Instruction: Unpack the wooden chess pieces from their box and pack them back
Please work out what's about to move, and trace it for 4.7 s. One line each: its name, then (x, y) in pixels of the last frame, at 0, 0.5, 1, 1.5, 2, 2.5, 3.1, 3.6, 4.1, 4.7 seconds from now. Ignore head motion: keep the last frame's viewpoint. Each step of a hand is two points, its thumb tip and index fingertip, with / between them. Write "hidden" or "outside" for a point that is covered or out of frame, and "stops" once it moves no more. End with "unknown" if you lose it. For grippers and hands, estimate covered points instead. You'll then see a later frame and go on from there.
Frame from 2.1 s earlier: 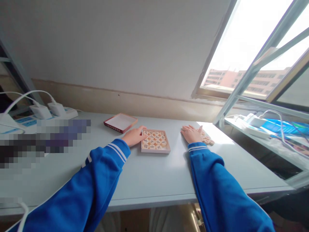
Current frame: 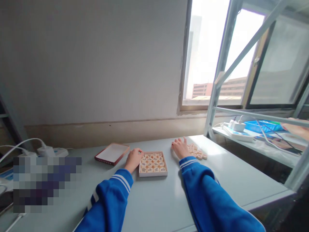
round wooden chess piece: hidden hidden hidden hidden (175, 147) (160, 151) stops
round wooden chess piece: hidden hidden hidden hidden hidden hidden hidden hidden (185, 151) (173, 146)
left hand: (143, 153)/(143, 154) (150, 149)/(152, 152) (154, 150)/(152, 152) (154, 152)/(154, 154) (155, 156)/(153, 150) (155, 156)/(154, 151) (155, 157)/(154, 150) (154, 153)/(153, 150) stops
right hand: (173, 145)/(172, 147) (152, 152)/(152, 149) (183, 147)/(182, 148) (182, 146)/(182, 148) (174, 146)/(176, 147) (161, 153)/(160, 150) (183, 150)/(183, 149) (187, 147)/(184, 148) (186, 151)/(185, 149) (172, 147)/(172, 146)

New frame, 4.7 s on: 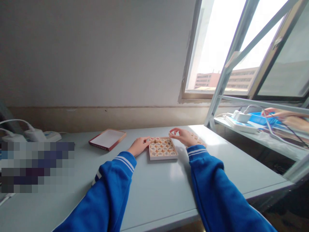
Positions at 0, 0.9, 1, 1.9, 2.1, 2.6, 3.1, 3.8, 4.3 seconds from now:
round wooden chess piece: (171, 134) (162, 139) stops
round wooden chess piece: hidden hidden (179, 136) (165, 138) (166, 138) (169, 138) stops
right hand: (171, 135)/(171, 133) (183, 135)/(181, 136) (179, 134)/(178, 133) (162, 140)/(161, 136) (163, 140)/(162, 137) (171, 142)/(167, 137) (168, 140)/(166, 138) (162, 140)/(161, 138) (184, 135)/(186, 134)

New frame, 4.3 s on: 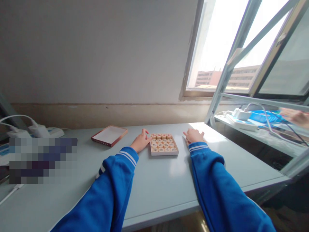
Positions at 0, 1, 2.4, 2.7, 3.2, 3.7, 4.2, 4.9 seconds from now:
round wooden chess piece: hidden hidden hidden hidden hidden hidden (188, 142) (171, 137)
right hand: (184, 132)/(187, 131) (156, 139)/(154, 137) (163, 137)/(161, 133) (161, 140)/(159, 137) (173, 135)/(171, 132) (186, 141)/(186, 139) (192, 146)/(188, 141) (171, 139)/(171, 135)

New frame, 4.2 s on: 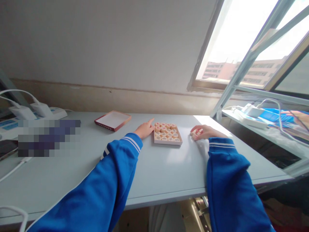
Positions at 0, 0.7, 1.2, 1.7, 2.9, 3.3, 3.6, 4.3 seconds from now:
round wooden chess piece: (192, 133) (176, 127) (168, 128) stops
round wooden chess piece: hidden hidden hidden (194, 132) (174, 130) stops
round wooden chess piece: hidden hidden hidden hidden hidden (188, 129) (178, 126) (158, 132)
right hand: (196, 139)/(192, 133) (176, 129)/(176, 126) (169, 130)/(169, 126) (194, 137)/(191, 131) (192, 128)/(195, 124) (190, 129)/(186, 130) (180, 124)/(178, 123) (183, 123)/(181, 121)

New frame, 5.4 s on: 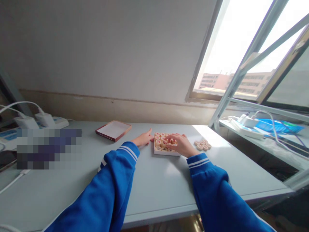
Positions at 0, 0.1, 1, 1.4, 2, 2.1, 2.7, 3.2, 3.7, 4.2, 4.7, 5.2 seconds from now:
round wooden chess piece: hidden hidden hidden (181, 136) (171, 142) (170, 143) stops
round wooden chess piece: hidden hidden hidden hidden hidden hidden (201, 147) (179, 142) (176, 143) stops
left hand: (155, 137)/(151, 129) (154, 137)/(151, 129) (154, 136)/(152, 129) (154, 136)/(152, 130) (154, 137)/(153, 131) (154, 136)/(153, 130) (155, 136)/(152, 129) (154, 136)/(153, 131) (155, 137)/(154, 132) (154, 138)/(152, 143) stops
right hand: (166, 145)/(166, 141) (166, 145)/(167, 142) (198, 141)/(194, 139) (181, 138)/(180, 136) (175, 145)/(173, 140) (174, 145)/(172, 141) (201, 151)/(199, 148) (179, 144)/(178, 140) (176, 145)/(176, 143) (192, 136)/(190, 137) (201, 143)/(201, 143) (171, 139)/(174, 139)

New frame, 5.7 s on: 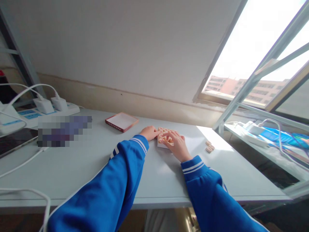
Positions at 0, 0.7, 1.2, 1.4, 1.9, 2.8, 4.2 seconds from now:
right hand: (162, 140)/(162, 138) (186, 136)/(187, 131) (194, 142)/(193, 136) (194, 143)/(195, 137) (193, 143)/(194, 137) (217, 137)/(217, 141) (190, 137)/(188, 135)

